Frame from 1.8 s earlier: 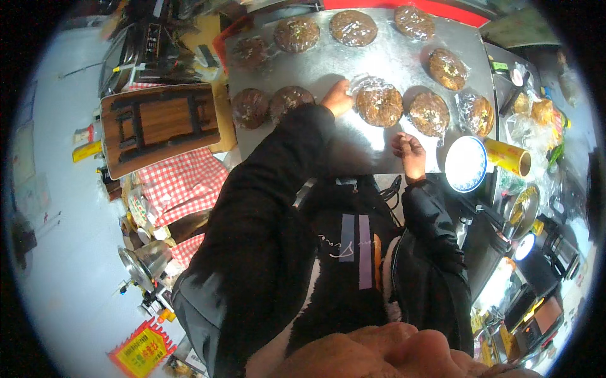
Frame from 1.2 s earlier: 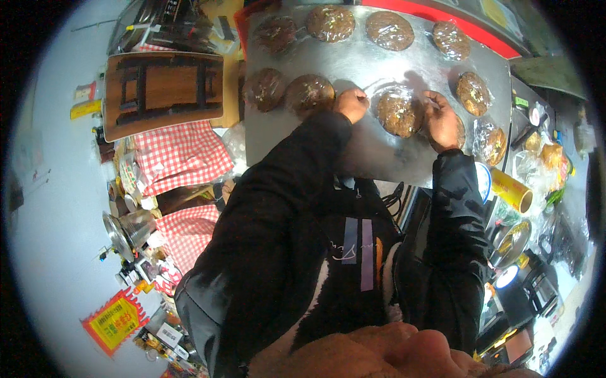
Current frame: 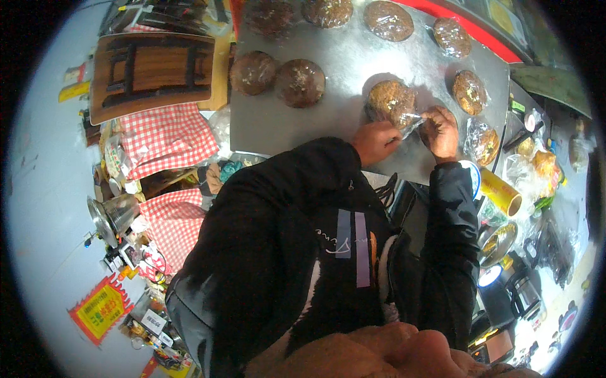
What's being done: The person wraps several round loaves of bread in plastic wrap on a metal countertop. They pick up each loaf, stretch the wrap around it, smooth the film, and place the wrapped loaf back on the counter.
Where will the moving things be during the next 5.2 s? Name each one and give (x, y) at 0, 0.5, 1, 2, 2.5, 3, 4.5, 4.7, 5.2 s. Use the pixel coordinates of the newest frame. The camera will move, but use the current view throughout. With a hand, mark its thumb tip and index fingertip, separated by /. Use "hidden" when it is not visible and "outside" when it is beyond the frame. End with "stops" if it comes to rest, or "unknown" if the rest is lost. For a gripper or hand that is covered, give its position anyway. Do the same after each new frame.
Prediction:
round brown loaf in plastic wrap: (392, 103) (393, 104) (383, 107) stops
left hand: (398, 143)/(398, 138) (385, 149)/(387, 145) (360, 123)/(367, 113) (351, 128)/(352, 129) (350, 130)/(350, 131) (359, 138)/(360, 133) (357, 99)/(349, 105) stops
right hand: (430, 121)/(426, 114) (435, 113)/(431, 101) (412, 113)/(409, 113) (391, 147)/(388, 148) (384, 153)/(384, 153) (382, 153)/(384, 152) (403, 125)/(399, 129) stops

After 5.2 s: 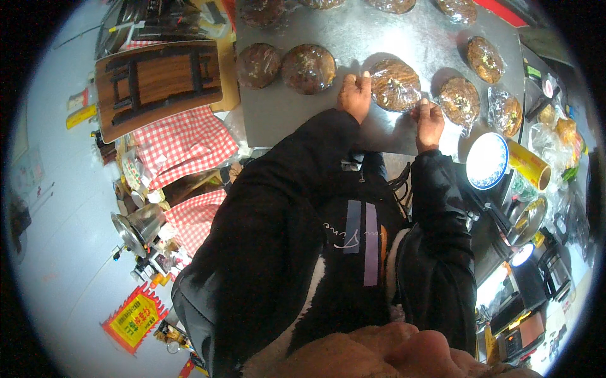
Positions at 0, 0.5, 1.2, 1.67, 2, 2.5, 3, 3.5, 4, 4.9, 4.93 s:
round brown loaf in plastic wrap: (395, 85) (394, 85) (395, 85) (395, 86) (395, 85) (395, 86) (394, 87) (395, 93) (406, 91) (410, 99) (410, 99)
left hand: (365, 75)/(361, 84) (363, 75)/(359, 83) (366, 69)/(361, 79) (366, 68)/(363, 75) (364, 68)/(361, 74) (365, 67)/(362, 75) (369, 66)/(363, 80) (368, 73)/(370, 80) (369, 68)/(384, 72) (358, 74)/(373, 49) (359, 77)/(373, 50)
right hand: (424, 100)/(420, 105) (427, 100)/(422, 104) (426, 88)/(424, 95) (428, 88)/(426, 93) (428, 89)/(429, 95) (426, 92)/(428, 96) (421, 91)/(417, 93) (423, 97)/(416, 96) (440, 99)/(428, 89) (451, 107)/(432, 85) (451, 108)/(432, 86)

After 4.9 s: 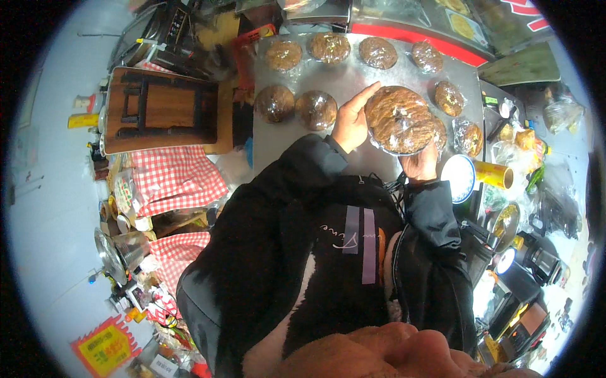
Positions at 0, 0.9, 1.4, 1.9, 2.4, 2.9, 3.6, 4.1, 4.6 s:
round brown loaf in plastic wrap: (400, 119) (379, 131) (374, 142) (371, 141) (366, 126) (377, 123) (380, 115) (393, 111) (388, 122)
left hand: (369, 105)/(380, 86) (348, 93)/(375, 92) (347, 112)/(377, 118) (344, 112)/(372, 115) (329, 106)/(359, 101) (331, 107)/(362, 97) (337, 102)/(369, 91) (350, 114)/(378, 102) (332, 94)/(378, 99)
right hand: (426, 123)/(412, 112) (406, 128)/(393, 119) (409, 125)/(401, 121) (418, 112)/(381, 102) (427, 131)/(405, 112) (423, 126)/(396, 108) (429, 124)/(415, 107) (441, 117)/(416, 90) (435, 113)/(406, 100)

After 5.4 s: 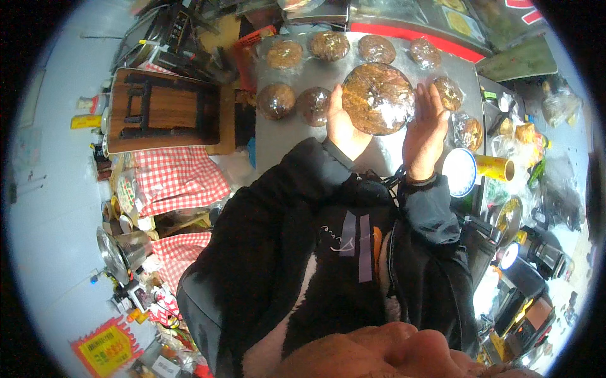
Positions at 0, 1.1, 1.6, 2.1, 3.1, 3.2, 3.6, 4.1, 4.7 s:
round brown loaf in plastic wrap: (378, 98) (372, 121) (357, 118) (350, 111) (359, 113) stops
round brown loaf in plastic wrap: (436, 127) (436, 127) (436, 127) (436, 127) (442, 121) (441, 121) (423, 144) (415, 149) (417, 148)
left hand: (338, 87)/(367, 80) (343, 109)/(365, 106) (335, 106)/(348, 108) (328, 99)/(336, 103) (428, 109)/(421, 115) (426, 109)/(420, 115) (404, 134)/(399, 137) (385, 160)/(383, 151) (392, 145)/(389, 149)
right hand: (446, 111)/(425, 88) (403, 119)/(390, 108) (417, 149)/(410, 144) (426, 158)/(425, 156) (447, 140)/(443, 133) (447, 141)/(441, 133) (427, 164)/(420, 160) (412, 177)/(416, 171) (417, 176)/(416, 174)

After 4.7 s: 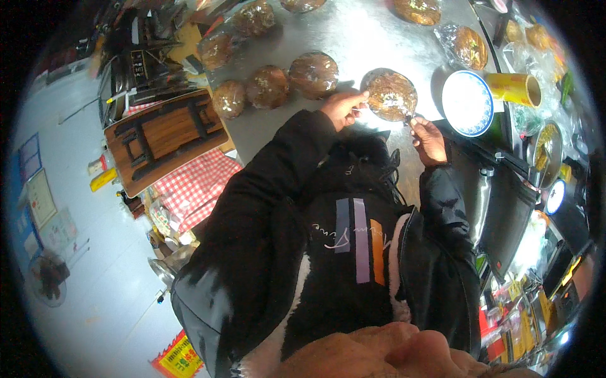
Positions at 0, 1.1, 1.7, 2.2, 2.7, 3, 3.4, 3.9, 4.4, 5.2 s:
left hand: (365, 97)/(365, 103) (365, 89)/(364, 93) (364, 87)/(364, 92) (361, 86)/(359, 90) (358, 87)/(357, 92) (362, 85)/(363, 91) (362, 85)/(362, 92) (365, 85)/(364, 86) (365, 88)/(366, 82) (368, 73)/(371, 70)
right hand: (414, 123)/(414, 120) (420, 112)/(418, 112) (425, 111)/(423, 111) (424, 109)/(423, 111) (419, 109)/(417, 109) (419, 109)/(417, 109) (419, 109)/(416, 110) (415, 107)/(412, 107) (417, 110)/(418, 103) (429, 99)/(423, 91)

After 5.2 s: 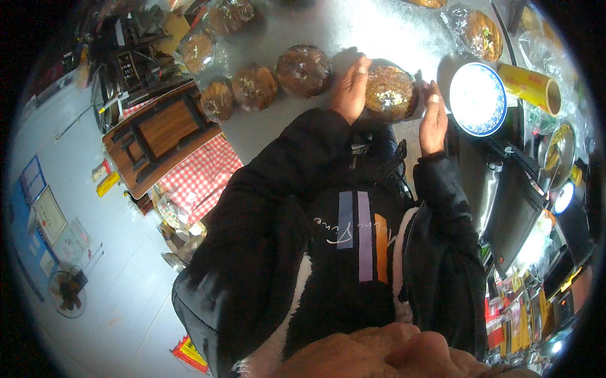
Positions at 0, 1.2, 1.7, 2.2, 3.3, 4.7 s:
round brown loaf in plastic wrap: (390, 92) (382, 97) (346, 96) (337, 93) (271, 145) (323, 155)
left hand: (362, 67)/(366, 61) (314, 31)/(364, 41) (276, 89)/(279, 80) (277, 70)/(280, 62) (192, 119)/(234, 93) (256, 116)/(318, 102)
right hand: (433, 96)/(427, 84) (434, 82)/(388, 73) (420, 76)/(367, 60) (395, 84)/(332, 67) (359, 175)/(303, 117) (390, 171)/(331, 127)

